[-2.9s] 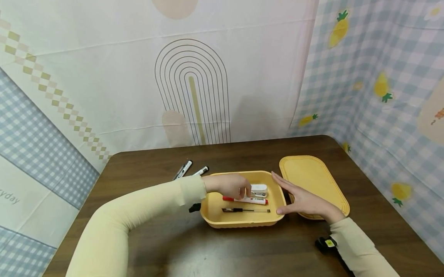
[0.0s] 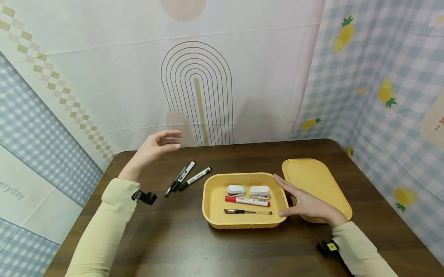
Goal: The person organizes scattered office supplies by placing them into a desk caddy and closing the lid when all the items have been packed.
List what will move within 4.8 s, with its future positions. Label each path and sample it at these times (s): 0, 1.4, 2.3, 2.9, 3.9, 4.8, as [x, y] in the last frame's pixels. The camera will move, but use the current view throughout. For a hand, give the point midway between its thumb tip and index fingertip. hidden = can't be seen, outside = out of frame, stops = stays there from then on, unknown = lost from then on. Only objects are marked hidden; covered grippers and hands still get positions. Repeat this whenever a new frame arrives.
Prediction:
left hand: [183, 139] [184, 164] [186, 170] [188, 172] [190, 176] [190, 177]

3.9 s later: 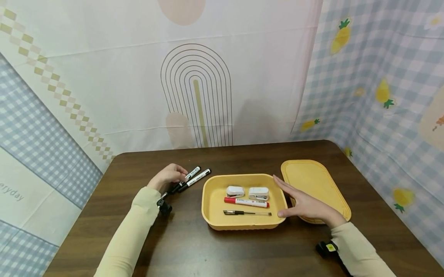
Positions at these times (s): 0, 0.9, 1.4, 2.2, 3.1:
black gel pen with clear barrel: [171, 188] [172, 187] [171, 186] [165, 176] [155, 145]
left hand: [189, 178] [189, 178] [188, 176] [179, 158] [165, 125]

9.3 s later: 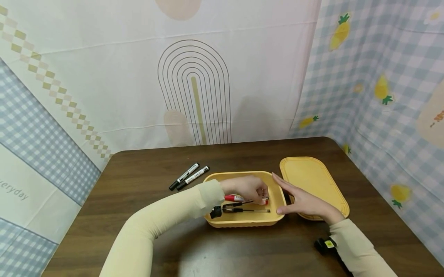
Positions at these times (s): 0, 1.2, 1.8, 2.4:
left hand: [265, 202] [268, 180] [252, 164] [220, 147]

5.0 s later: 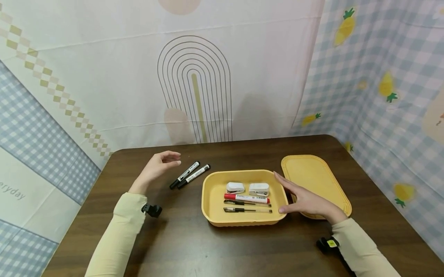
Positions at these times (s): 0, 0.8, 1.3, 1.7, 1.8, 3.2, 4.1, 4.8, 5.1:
left hand: [182, 159] [189, 169] [192, 173] [194, 175] [194, 176] [195, 178] [196, 179] [196, 177] [192, 171]

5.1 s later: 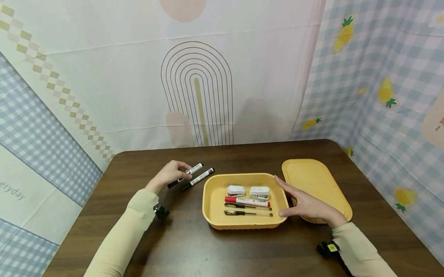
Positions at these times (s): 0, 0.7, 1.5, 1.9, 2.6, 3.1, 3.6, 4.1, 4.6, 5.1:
white marker with black cap: [185, 175] [175, 145] [172, 137] [184, 136] [213, 130] [237, 134] [245, 144] [248, 159] [251, 172] [252, 184]
left hand: [193, 173] [183, 143] [181, 135] [192, 135] [223, 130] [245, 134] [254, 145] [257, 160] [260, 174] [260, 185]

